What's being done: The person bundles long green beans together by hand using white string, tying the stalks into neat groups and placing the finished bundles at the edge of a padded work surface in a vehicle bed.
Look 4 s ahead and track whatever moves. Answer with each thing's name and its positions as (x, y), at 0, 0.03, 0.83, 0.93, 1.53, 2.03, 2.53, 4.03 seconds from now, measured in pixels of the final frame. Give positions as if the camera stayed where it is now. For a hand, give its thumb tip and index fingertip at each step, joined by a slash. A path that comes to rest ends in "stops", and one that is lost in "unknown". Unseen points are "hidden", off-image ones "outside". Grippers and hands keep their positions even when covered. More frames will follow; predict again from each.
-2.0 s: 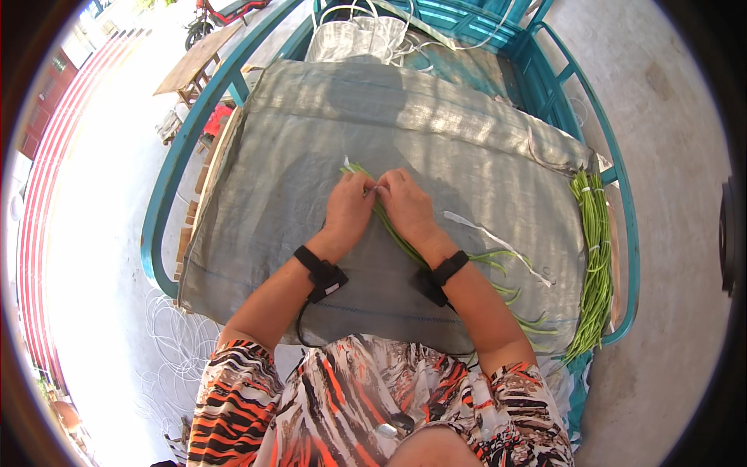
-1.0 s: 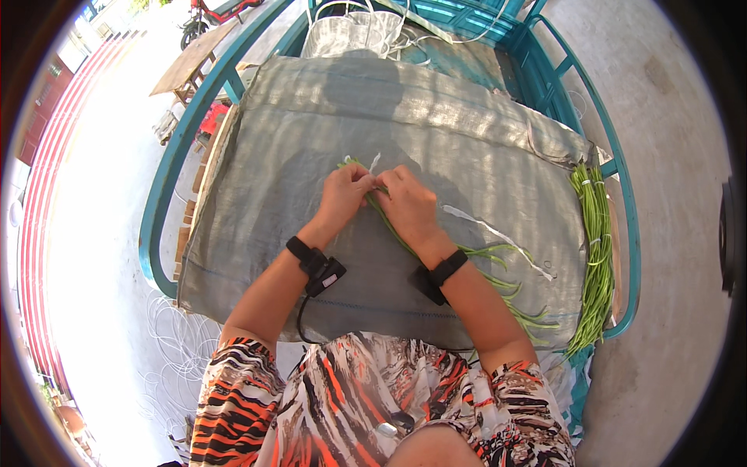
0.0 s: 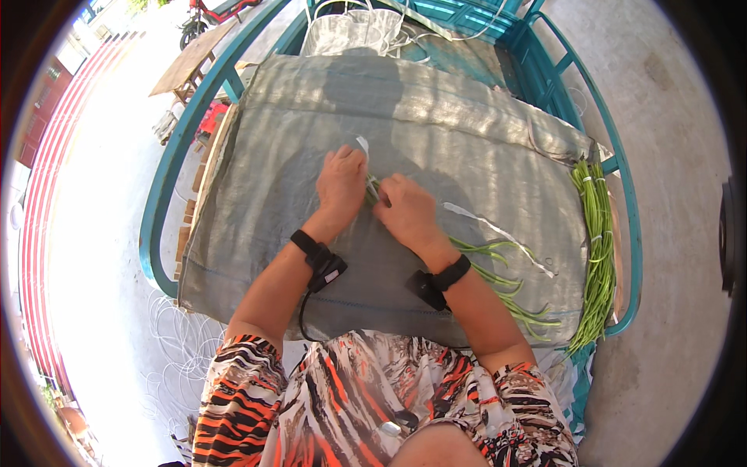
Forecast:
bundle of long green beans: (425, 229) (424, 229) (437, 233) (435, 232) (434, 244) (434, 244) (444, 254) (439, 251)
white string: (497, 230) (497, 230) (497, 230) (497, 230) (479, 217) (469, 237) (453, 243) (439, 235)
left hand: (363, 166)/(360, 167) (363, 165)/(359, 167) (360, 170)/(357, 163) (356, 170)/(349, 153) (363, 233)/(366, 220) (411, 246)/(419, 249) (420, 246)/(426, 241) (425, 243)/(430, 236)
right hand: (381, 203)/(387, 200) (381, 204)/(387, 200) (379, 208)/(381, 200) (391, 208)/(395, 200) (489, 216)/(491, 216) (476, 238)/(481, 235) (461, 241)/(460, 238) (436, 225)/(435, 231)

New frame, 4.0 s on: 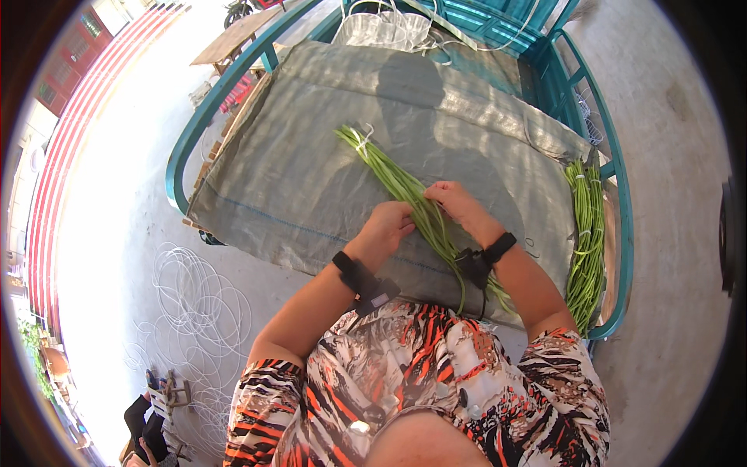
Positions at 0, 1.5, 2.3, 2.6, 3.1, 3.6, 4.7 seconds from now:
bundle of long green beans: (423, 210) (416, 212) (415, 207) (408, 215) (412, 221) (412, 221) (405, 218)
white string: (424, 196) (420, 205) (403, 218) (396, 222) (419, 208) (411, 202) (400, 215)
left hand: (413, 206)/(419, 202) (417, 203)/(421, 201) (404, 216)/(406, 200) (387, 222)/(384, 221) (397, 201)/(400, 209) (418, 214)/(417, 208) (393, 203)/(385, 198)
right hand: (425, 193)/(424, 199) (426, 207)/(417, 206) (414, 210)/(406, 208) (427, 208)/(421, 206) (438, 196)/(431, 188) (427, 186)/(421, 169) (411, 217)/(413, 210)

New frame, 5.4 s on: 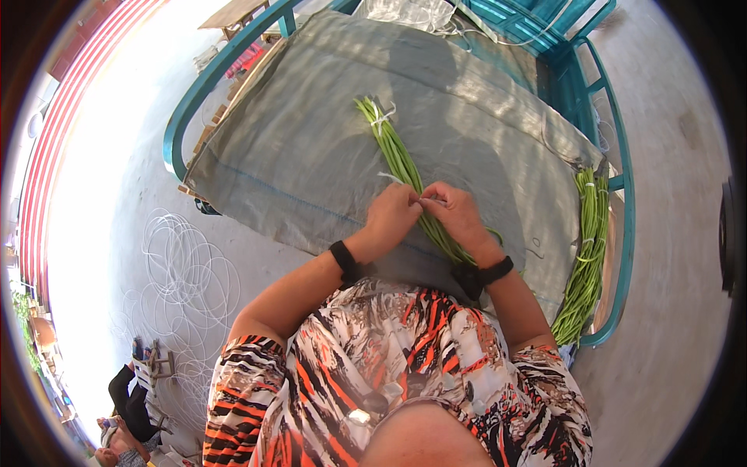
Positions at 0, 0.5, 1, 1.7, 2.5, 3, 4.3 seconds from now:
bundle of long green beans: (424, 212) (424, 211) (420, 207) (424, 206) (426, 190) (409, 174) (342, 165)
white string: (381, 120) (381, 120) (381, 120) (381, 120) (386, 116) (377, 92) (401, 112)
white string: (419, 200) (419, 200) (419, 198) (414, 188) (427, 189) (409, 157) hidden
left hand: (416, 206)/(411, 201) (411, 205)/(407, 200) (407, 207)/(405, 204) (416, 213)/(409, 211) (413, 216)/(409, 208) (426, 205)/(430, 206) (358, 168)/(351, 154)
right hand: (425, 202)/(426, 197) (425, 201)/(425, 195) (432, 195)/(432, 190) (423, 175)/(420, 171) (409, 164)/(420, 157) (417, 129)/(397, 131) (416, 119)/(411, 124)

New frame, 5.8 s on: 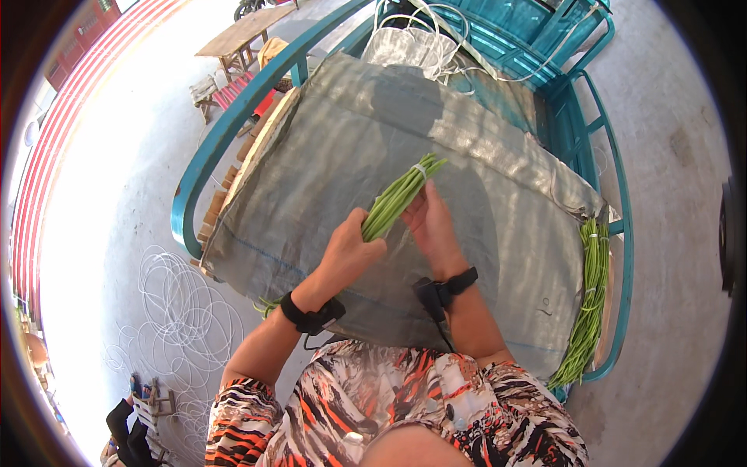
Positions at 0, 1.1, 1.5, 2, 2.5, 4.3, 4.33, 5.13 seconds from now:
bundle of long green beans: (358, 243) (363, 212) (354, 176) (357, 179) (355, 181) (348, 174) stops
white string: (420, 169) (404, 126) (387, 91) (385, 95) stops
left hand: (377, 242)/(370, 227) (386, 204)/(375, 196) (372, 161)/(367, 156) (376, 153)/(362, 151) (372, 163)/(361, 150) (311, 251)/(307, 211) (315, 249)/(312, 210) (406, 229)/(407, 229)
right hand: (433, 180)/(410, 177) (393, 149)/(393, 141) (378, 112)/(379, 103) (371, 117)/(373, 113) (387, 136)/(395, 128) (483, 309)/(478, 301) (492, 310)/(489, 301) (593, 281)/(603, 283)

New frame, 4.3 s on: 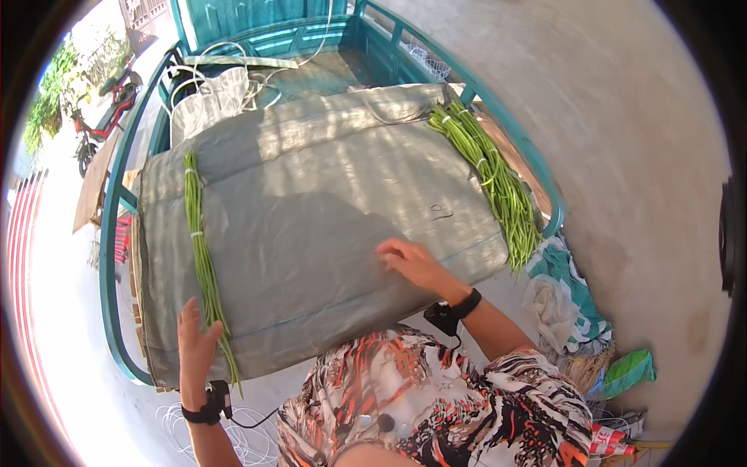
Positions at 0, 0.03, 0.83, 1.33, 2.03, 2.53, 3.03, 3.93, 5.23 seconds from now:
bundle of long green beans: hidden hidden (490, 169) (495, 173) (417, 227) (417, 230) (416, 228) (414, 234) (415, 237)
white string: hidden hidden hidden (466, 117) (386, 165) (382, 171) (383, 158) (443, 151) (443, 151)
white string: hidden hidden hidden hidden hidden (416, 231) (416, 231) (416, 231) (435, 225)
left hand: (217, 324)/(194, 297) (216, 321)/(194, 294) (273, 251)/(277, 249) (270, 250)/(272, 248) (360, 225)/(363, 220) (407, 241)/(410, 213) (406, 246)/(412, 216) stops
right hand: (385, 260)/(378, 256) (394, 254)/(388, 248) (483, 153)/(494, 147) (486, 147)/(491, 144) (413, 230)/(412, 212) (415, 198)/(414, 189) (396, 148)/(394, 145) (441, 209)/(442, 206) (483, 192)/(488, 185)

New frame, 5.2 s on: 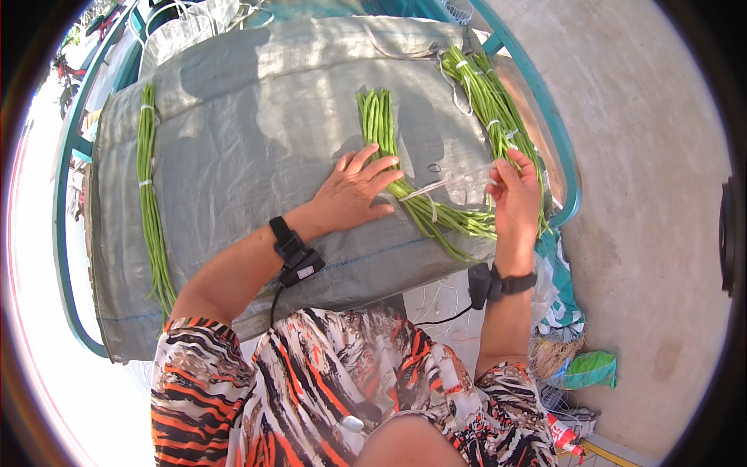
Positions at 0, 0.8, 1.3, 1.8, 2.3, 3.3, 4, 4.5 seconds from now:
white string: (434, 187) (511, 141) stops
a few long green beans: hidden hidden hidden (361, 193) (326, 211) (350, 225) (325, 207) (329, 211)
left hand: (389, 211)/(401, 174) (377, 199)/(390, 164) (282, 137)/(296, 136) (283, 153)/(312, 142) (273, 141)/(300, 132) (269, 150)/(278, 163) (256, 138)/(259, 151) (261, 142)/(269, 154)
right hand: (501, 160)/(506, 152) (536, 110)/(543, 101) (383, 169)/(392, 158) (358, 191)/(362, 182) (332, 218)/(333, 209) (304, 386)/(275, 365) (319, 214)/(324, 194) (338, 184)/(352, 179)

